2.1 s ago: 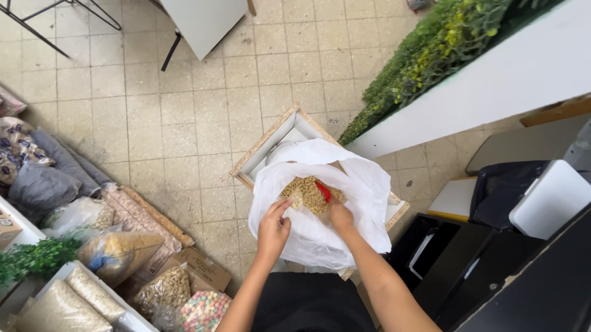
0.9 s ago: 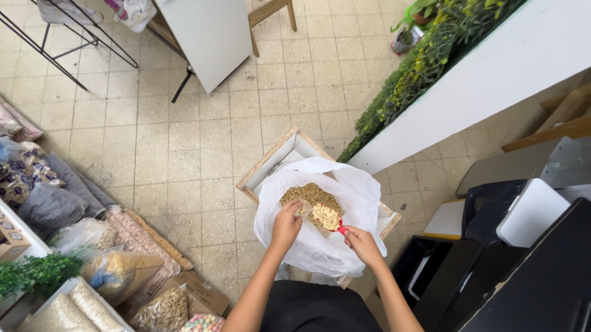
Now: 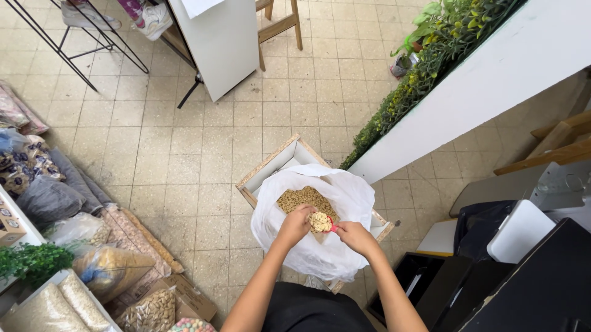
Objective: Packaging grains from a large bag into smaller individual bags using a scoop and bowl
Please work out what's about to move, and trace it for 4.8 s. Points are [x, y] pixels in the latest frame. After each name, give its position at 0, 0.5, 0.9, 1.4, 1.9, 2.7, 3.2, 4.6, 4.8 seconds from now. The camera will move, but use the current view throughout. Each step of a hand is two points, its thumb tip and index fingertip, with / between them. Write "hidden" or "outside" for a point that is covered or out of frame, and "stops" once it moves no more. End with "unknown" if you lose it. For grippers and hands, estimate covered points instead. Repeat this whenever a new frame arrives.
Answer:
red plastic scoop: [325, 223] [324, 220] [323, 219] [335, 217] [327, 201] [333, 202] [324, 225] [326, 216] [335, 218]
small clear bag of grains: [316, 231] [316, 228] [317, 229] [315, 223] [321, 229] [322, 229] [297, 227] [300, 213] [308, 213]
left hand: [307, 223]/[317, 211] [308, 220]/[314, 209] [311, 220]/[318, 209] [310, 221]/[316, 212] [323, 231]/[327, 221] [317, 229]/[316, 228] [294, 233]/[300, 223] [296, 218]/[302, 214] [300, 218]/[307, 209]
right hand: [336, 229]/[334, 234] [328, 231]/[327, 224] [325, 226]/[326, 222] [346, 223]/[343, 221] [324, 229]/[331, 224] [326, 227]/[332, 231] [332, 245]/[332, 243] [341, 232]/[334, 226] [353, 236]/[344, 228]

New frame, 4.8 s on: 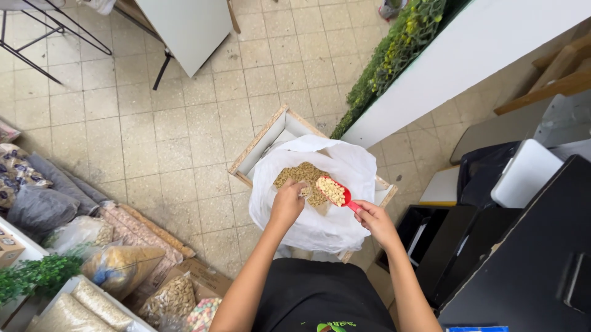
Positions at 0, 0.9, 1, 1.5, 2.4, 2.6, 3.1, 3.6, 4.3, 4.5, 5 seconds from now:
red plastic scoop: [336, 194] [342, 205] [342, 202] [340, 203] [349, 199] [352, 200] [325, 194] [322, 194] stops
small clear bag of grains: [307, 192] [323, 202] [324, 201] [325, 202] [325, 199] [324, 198] [308, 193] [321, 207] [354, 234] [366, 250] outside
left hand: [300, 198]/[306, 187] [316, 201]/[322, 194] [317, 201]/[322, 196] [320, 198]/[331, 190] [321, 196]/[330, 186] [319, 196]/[329, 185] [305, 197]/[311, 191] [315, 210]/[331, 197] [370, 268]/[392, 237] [391, 288]/[410, 266] outside
right hand: [358, 210]/[348, 203] [362, 213]/[356, 211] [362, 213]/[357, 211] [355, 212]/[352, 210] [370, 210]/[364, 205] [374, 213]/[365, 209] [338, 205]/[334, 202] [305, 220]/[316, 184] [332, 244]/[349, 222] [346, 259]/[362, 240] outside

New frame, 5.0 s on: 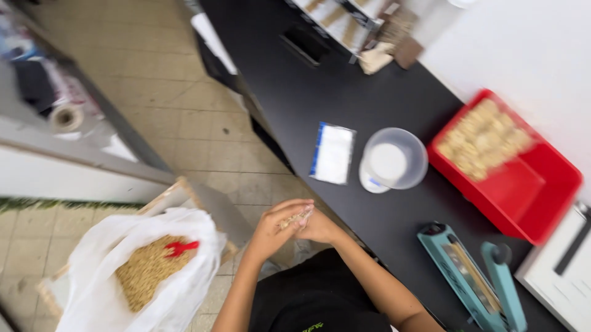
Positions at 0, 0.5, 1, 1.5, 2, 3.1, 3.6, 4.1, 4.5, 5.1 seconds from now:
small clear bag of grains: [295, 219] [371, 205] [384, 169] [388, 168] [398, 155] [393, 157] [393, 157] [397, 155] [402, 154] [274, 276]
left hand: [307, 221]/[312, 206] [405, 185]/[409, 191] [394, 138]/[402, 142] [402, 139]/[407, 140] [414, 121]/[420, 119] [303, 189]/[308, 186] [334, 175]/[339, 171] [335, 180]/[340, 176] [344, 196]/[346, 186] [293, 272]/[270, 250]
right hand: [288, 234]/[285, 218] [355, 214]/[360, 206] [390, 196]/[380, 198] [408, 180]/[402, 185] [413, 189]/[407, 190] [431, 196]/[434, 193] [410, 149]/[413, 138] [404, 138]/[402, 138] [413, 162]/[411, 163] [276, 280]/[275, 280]

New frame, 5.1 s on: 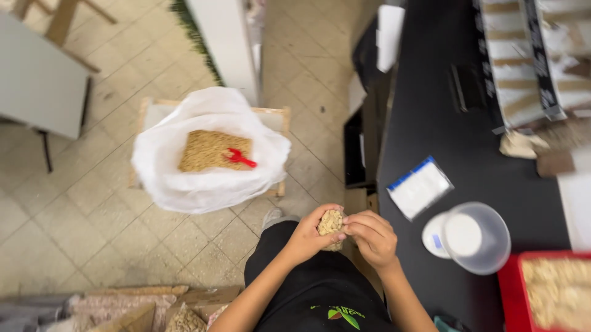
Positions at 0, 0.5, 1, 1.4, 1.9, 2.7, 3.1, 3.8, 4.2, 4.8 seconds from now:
small clear bag of grains: [331, 227] [247, 186] [225, 171] [223, 171] [220, 171] [229, 175] [231, 174] [230, 175] [234, 175] [229, 172]
left hand: [345, 238]/[338, 208] [244, 185]/[237, 164] [213, 159]/[217, 151] [213, 157]/[220, 155] [210, 155]/[222, 159] [211, 154]/[215, 154] [212, 154]/[214, 151] [214, 159]/[217, 154] [223, 164]/[225, 153] [206, 154]/[212, 148]
right hand: [346, 227]/[343, 228] [247, 186]/[246, 167] [220, 162]/[218, 158] [214, 154]/[215, 157] [209, 152]/[208, 154] [213, 161]/[217, 160] [216, 158]/[219, 161] [215, 156]/[215, 157] [222, 156]/[221, 160] [214, 153]/[215, 155]

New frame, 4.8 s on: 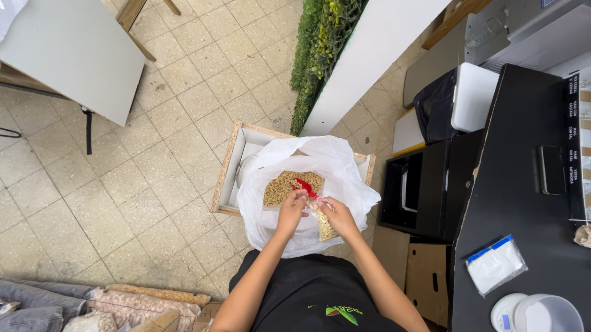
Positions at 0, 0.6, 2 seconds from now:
small clear bag of grains: [323, 219] [351, 214] outside
left hand: [304, 198]/[308, 191] [360, 236]/[356, 198] outside/[532, 313]
right hand: [317, 201]/[314, 201] [370, 201]/[353, 198] outside

